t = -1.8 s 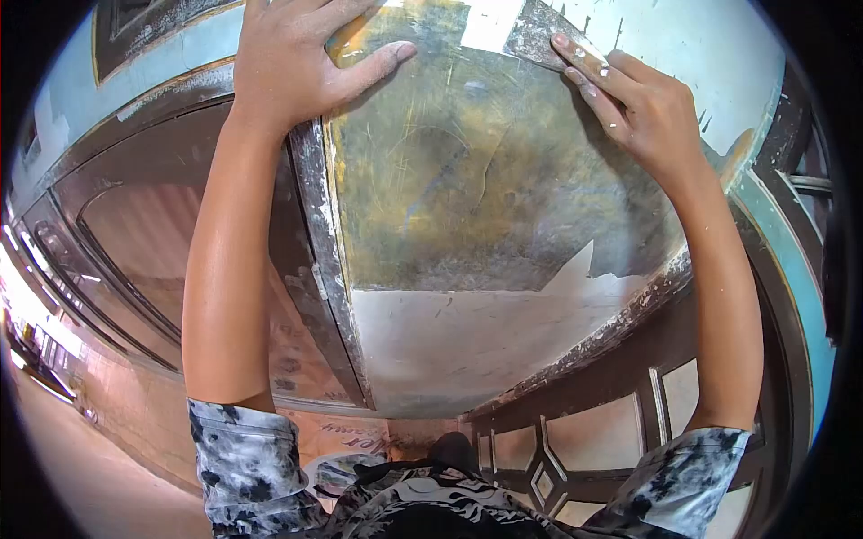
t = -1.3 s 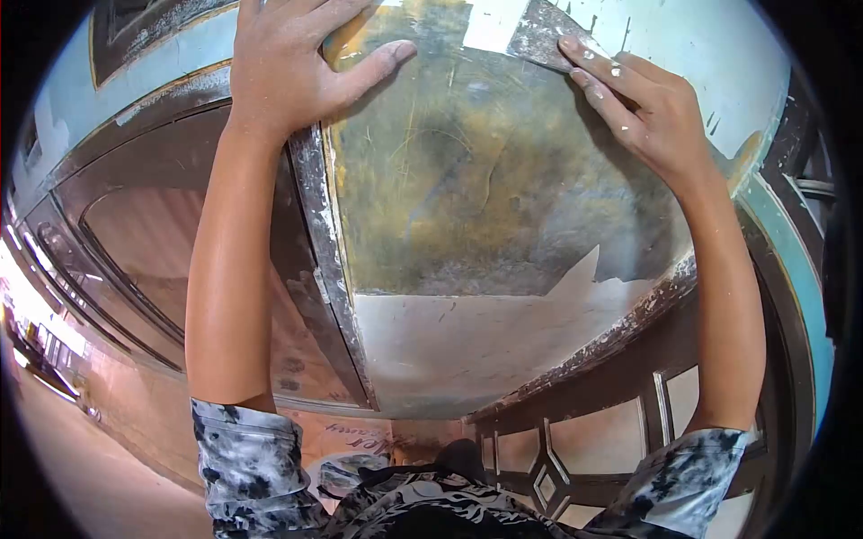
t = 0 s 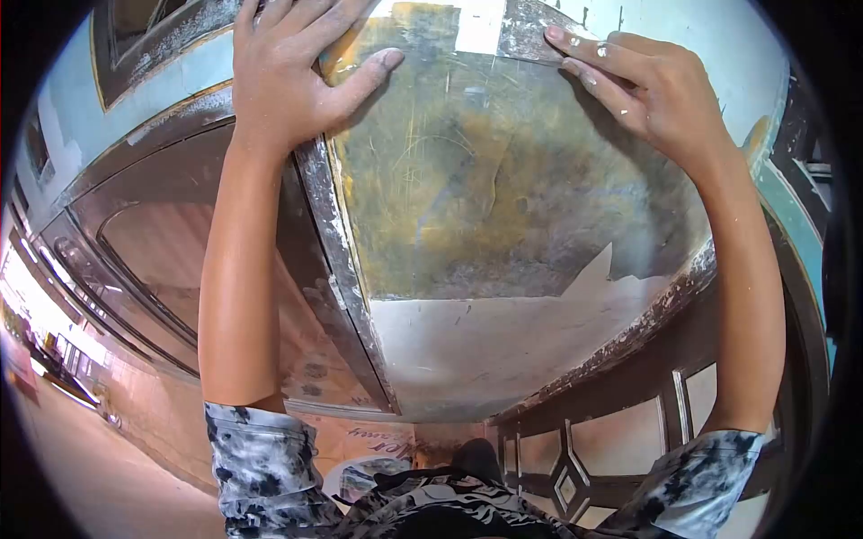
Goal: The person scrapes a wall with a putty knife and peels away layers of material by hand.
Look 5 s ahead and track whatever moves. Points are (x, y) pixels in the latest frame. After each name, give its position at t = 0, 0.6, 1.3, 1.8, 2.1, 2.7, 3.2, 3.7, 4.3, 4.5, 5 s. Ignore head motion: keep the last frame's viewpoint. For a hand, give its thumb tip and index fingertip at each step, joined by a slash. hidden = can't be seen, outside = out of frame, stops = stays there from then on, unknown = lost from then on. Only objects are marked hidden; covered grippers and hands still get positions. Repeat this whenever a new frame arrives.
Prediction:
paint-flecked metal putty knife: (542, 35) (541, 33) (535, 55) (536, 57) (535, 57) (541, 61) (545, 63) (542, 59) (534, 56) (542, 60) (533, 55)
right hand: (589, 73)/(561, 42) (593, 69)/(569, 43) (578, 91)/(563, 71) (580, 92)/(568, 72) (581, 94)/(568, 75) (582, 98)/(564, 77) (581, 103)/(580, 88) (582, 98)/(581, 79) (584, 95)/(596, 96) (586, 95)/(577, 73) (575, 88)/(569, 71)

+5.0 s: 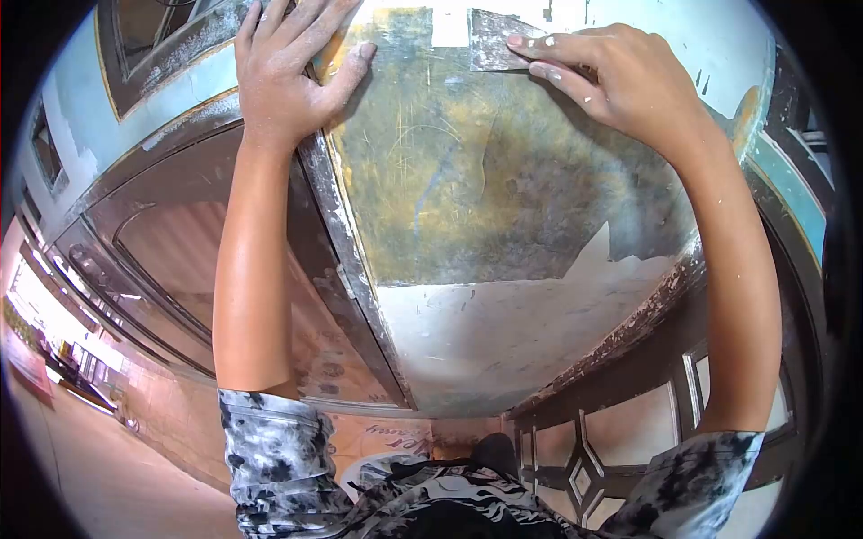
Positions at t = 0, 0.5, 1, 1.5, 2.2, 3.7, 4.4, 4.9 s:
paint-flecked metal putty knife: (506, 43) (502, 42) (527, 48) (521, 45) stops
right hand: (547, 69)/(542, 55) (544, 64)/(529, 46) (569, 81)/(559, 67) (567, 74)/(552, 57) (559, 74)/(542, 56) (567, 78)/(536, 54) (567, 77)/(539, 56) (561, 68)/(537, 52)

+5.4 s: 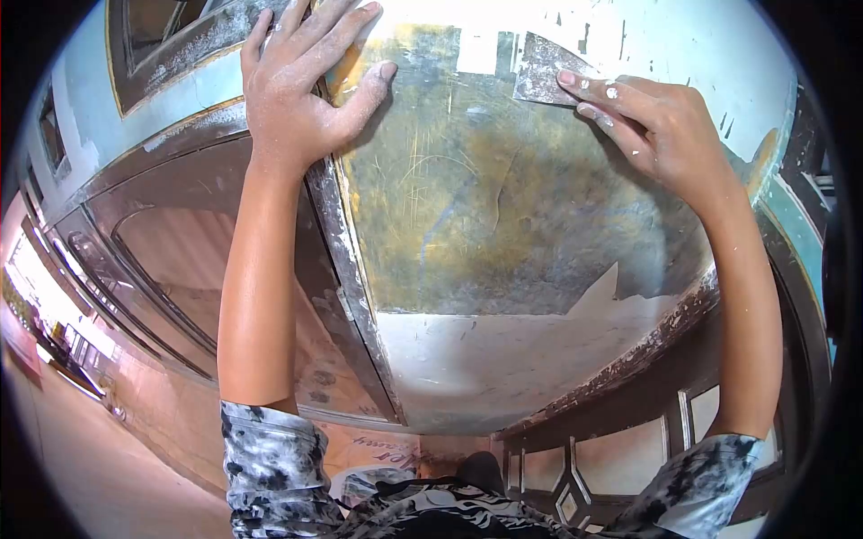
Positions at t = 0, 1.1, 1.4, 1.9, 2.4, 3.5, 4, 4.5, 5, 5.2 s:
left hand: (374, 69)/(364, 11) (376, 70)/(364, 12) (369, 70)/(362, 15) (371, 66)/(362, 13) (372, 67)/(361, 14) (373, 69)/(361, 16) (377, 71)/(360, 17) (391, 83)/(357, 20) stops
right hand: (598, 114)/(564, 83) (592, 111)/(560, 84) (590, 115)/(556, 80) (595, 116)/(567, 88) (589, 113)/(555, 83) (599, 118)/(562, 87) (602, 123)/(570, 97) (605, 125)/(585, 103) (601, 123)/(570, 95) (601, 126)/(572, 97)

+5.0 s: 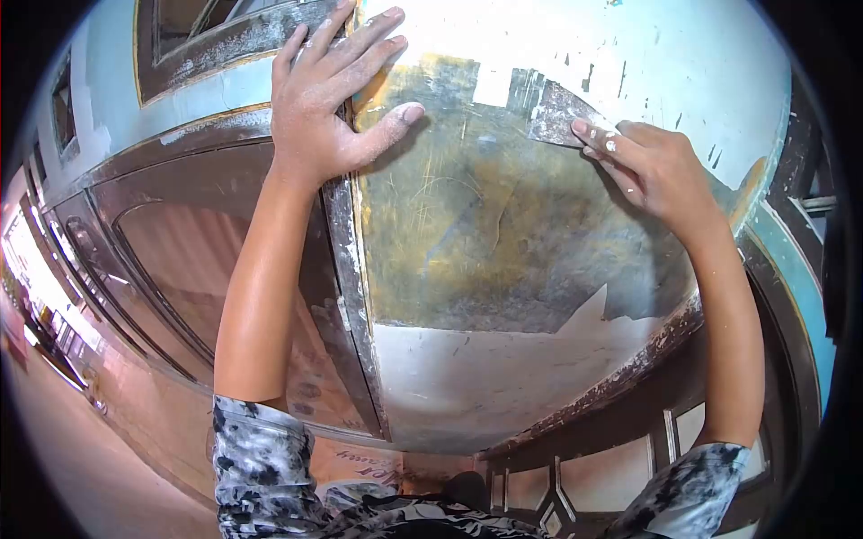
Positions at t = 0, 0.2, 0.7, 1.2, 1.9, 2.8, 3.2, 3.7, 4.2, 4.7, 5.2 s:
paint-flecked metal putty knife: (568, 120) (566, 120) (570, 121) (560, 117) (540, 107) (568, 118) (571, 118) (569, 119) (555, 110) (544, 105) (538, 103)
left hand: (414, 105)/(409, 42) (416, 107)/(400, 42) (415, 104)/(406, 40) (417, 100)/(410, 38) (413, 89)/(412, 39) (412, 89)/(412, 39) (412, 88)/(412, 38) (413, 88)/(412, 40) (417, 102)/(415, 39) unknown
right hand: (599, 154)/(573, 128) (599, 157)/(574, 130) (595, 155)/(574, 130) (592, 153)/(590, 138) (575, 144)/(559, 126) (594, 150)/(570, 104) (598, 146)/(572, 101) (597, 144)/(573, 103) (581, 137)/(554, 96) (575, 133)/(544, 95) (570, 132)/(548, 98)

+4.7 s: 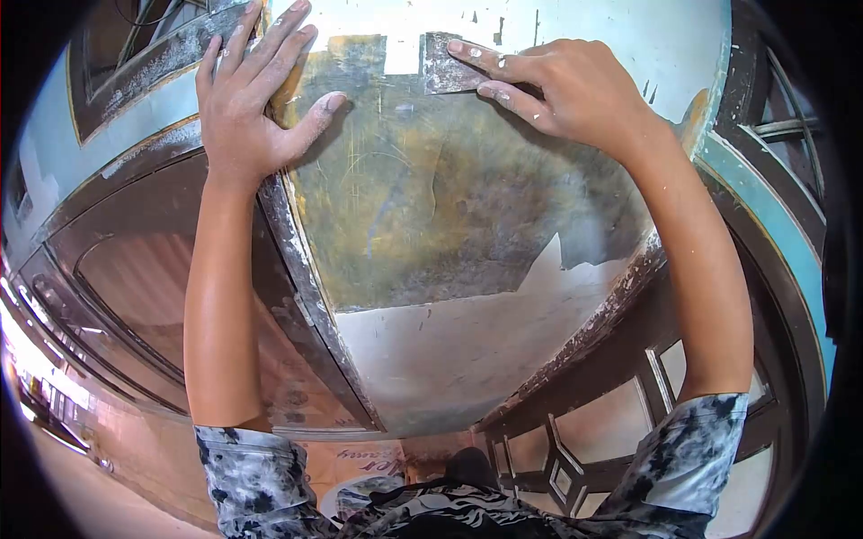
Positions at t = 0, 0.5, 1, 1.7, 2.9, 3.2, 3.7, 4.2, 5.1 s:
paint-flecked metal putty knife: (458, 66) (453, 66) (507, 68) (491, 97) (487, 104) (489, 86) (490, 76) (490, 74) (489, 97)
right hand: (494, 88)/(457, 57) (490, 88)/(463, 60) (539, 96)/(510, 64) (522, 122)/(487, 92) (516, 125)/(487, 93) (516, 111)/(485, 74) (517, 98)/(489, 63) (517, 99)/(493, 65) (520, 117)/(493, 86)

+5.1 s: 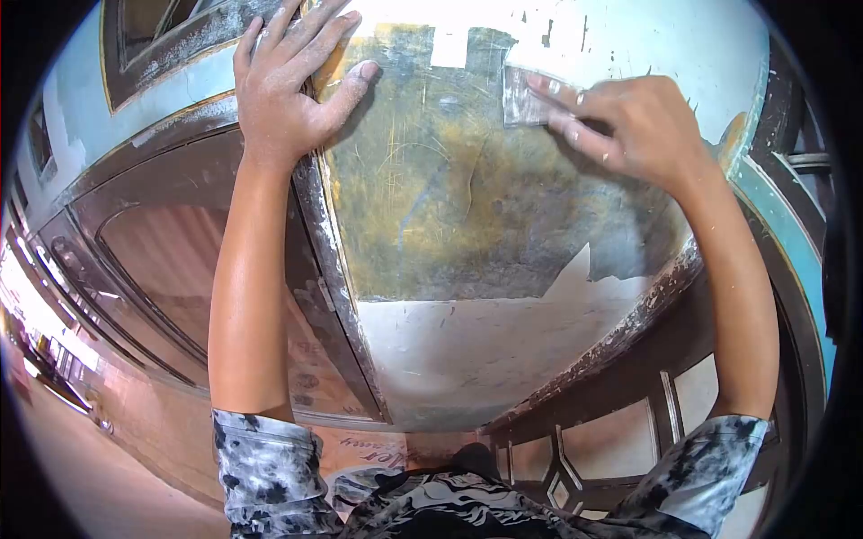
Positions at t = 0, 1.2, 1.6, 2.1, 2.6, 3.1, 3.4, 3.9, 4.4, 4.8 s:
paint-flecked metal putty knife: (535, 100) (491, 116) (458, 190) (471, 120) (463, 105) (463, 99) (463, 95) (462, 97) (466, 95) (467, 83)
left hand: (361, 68)/(344, 19) (458, 194)/(424, 135) (472, 218)/(435, 181) (469, 181)/(494, 109) (463, 168)/(495, 105) (463, 157)/(489, 102) (464, 153)/(489, 99) (461, 158)/(484, 103) (464, 153)/(485, 98) (470, 143)/(488, 94)
right hand: (565, 122)/(540, 89) (497, 175)/(495, 92) (506, 236)/(507, 233) outside outside outside outside outside stops

